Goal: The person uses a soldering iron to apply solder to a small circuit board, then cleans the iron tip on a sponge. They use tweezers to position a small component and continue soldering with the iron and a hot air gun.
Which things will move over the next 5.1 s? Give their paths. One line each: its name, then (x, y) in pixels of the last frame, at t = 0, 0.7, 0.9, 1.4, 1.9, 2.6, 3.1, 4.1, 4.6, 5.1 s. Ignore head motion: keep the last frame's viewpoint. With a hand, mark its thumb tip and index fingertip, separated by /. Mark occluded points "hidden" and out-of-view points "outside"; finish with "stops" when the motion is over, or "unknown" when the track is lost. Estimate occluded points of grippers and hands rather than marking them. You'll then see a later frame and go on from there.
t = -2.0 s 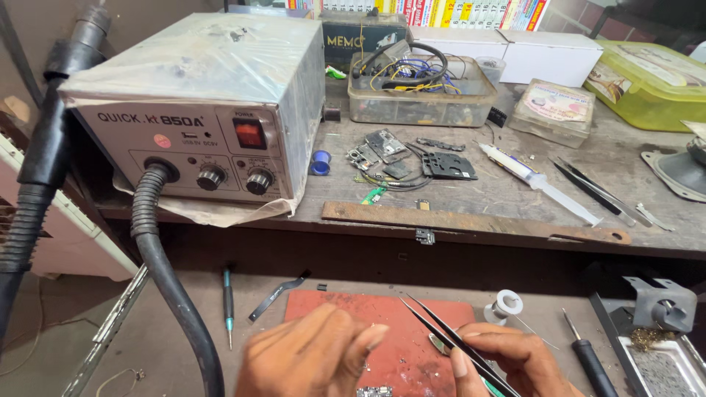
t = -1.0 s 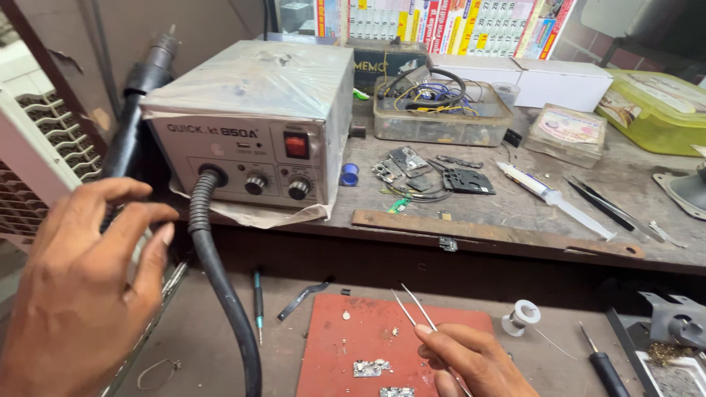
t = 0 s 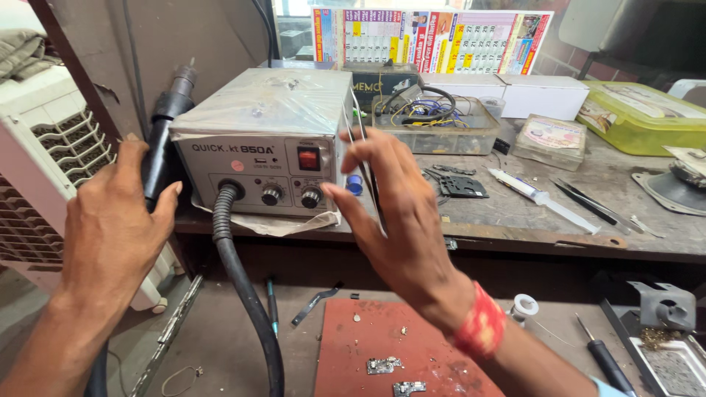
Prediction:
black hot air gun handpiece: (159, 141) (161, 137) (162, 136) (165, 131) (164, 133) (164, 112) (152, 105) (235, 139) (292, 168) (309, 186)
pointed metal tweezers: (365, 165) (332, 150) (331, 151) (331, 147) (334, 149) (335, 148) (334, 151) (325, 145) (291, 152) (295, 165)
left hand: (177, 187)/(142, 151) (181, 181)/(148, 146) (180, 180)/(147, 138) (178, 175)/(150, 133) (175, 171)/(153, 138) (165, 147)/(149, 105) (142, 151)/(131, 97) (191, 182)/(208, 123) (242, 215)/(257, 163) (257, 227)/(257, 182)
right hand: (327, 189)/(352, 167) (307, 159)/(320, 141) (309, 157)/(321, 144) (316, 154)/(323, 144) (316, 155)/(325, 146) (317, 155)/(326, 146) (319, 160)/(324, 145) (294, 181)/(293, 127) (284, 209)/(266, 149) (294, 223)/(280, 169)

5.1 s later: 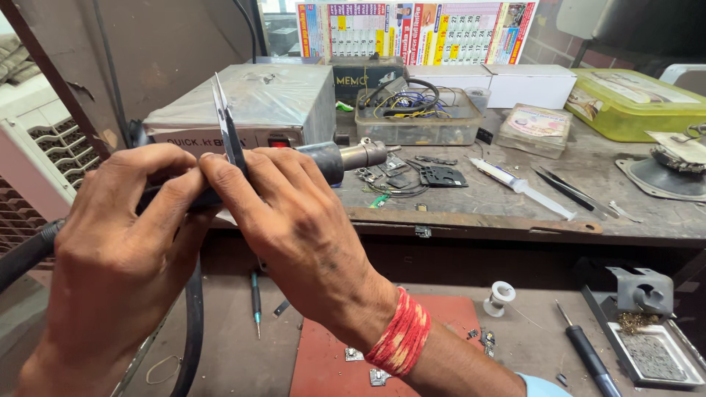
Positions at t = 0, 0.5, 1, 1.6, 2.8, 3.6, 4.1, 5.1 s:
black hot air gun handpiece: (270, 174) (280, 168) (279, 168) (290, 151) (280, 84) (292, 106) (294, 108) (299, 125)
pointed metal tweezers: (234, 149) (252, 149) (277, 150) (359, 148) (381, 396) (378, 327) (378, 337) (460, 326)
left hand: (205, 212)/(198, 167) (263, 243)/(240, 217) (305, 194)/(275, 151) (312, 163)/(289, 130) (292, 80)/(270, 65) (309, 107)/(285, 91) (313, 110)/(283, 90) (319, 123)/(298, 112)
right hand: (237, 206)/(216, 153) (258, 207)/(232, 153) (267, 189)/(247, 145) (319, 174)/(315, 123) outside/(372, 391) (299, 364)/(337, 334) (285, 388)/(338, 351) (452, 329)/(419, 283)

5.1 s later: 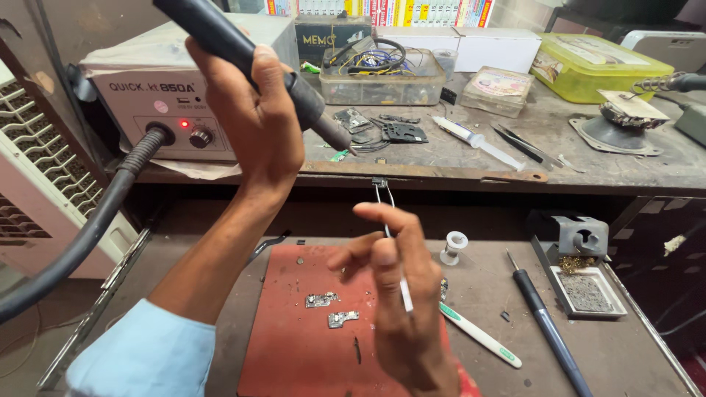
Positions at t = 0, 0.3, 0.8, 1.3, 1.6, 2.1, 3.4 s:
black hot air gun handpiece: (240, 53) (234, 59) (235, 60) (248, 67) (250, 73) (256, 59) (283, 17)
pointed metal tweezers: (395, 245) (455, 206) (460, 186) (448, 179) (445, 182) (440, 185) (427, 200)
left hand: (260, 50)/(239, 39) (257, 56)/(234, 45) (261, 56)/(242, 51) (269, 59)/(253, 55) (271, 62)/(252, 56) (278, 55)/(263, 50) (300, 14)/(299, 21)
right hand: (383, 242)/(362, 211) (481, 190)/(431, 175) (431, 179)/(434, 166) (419, 177)/(428, 168) (418, 178)/(428, 166) (415, 180)/(424, 171) (405, 193)/(413, 186)

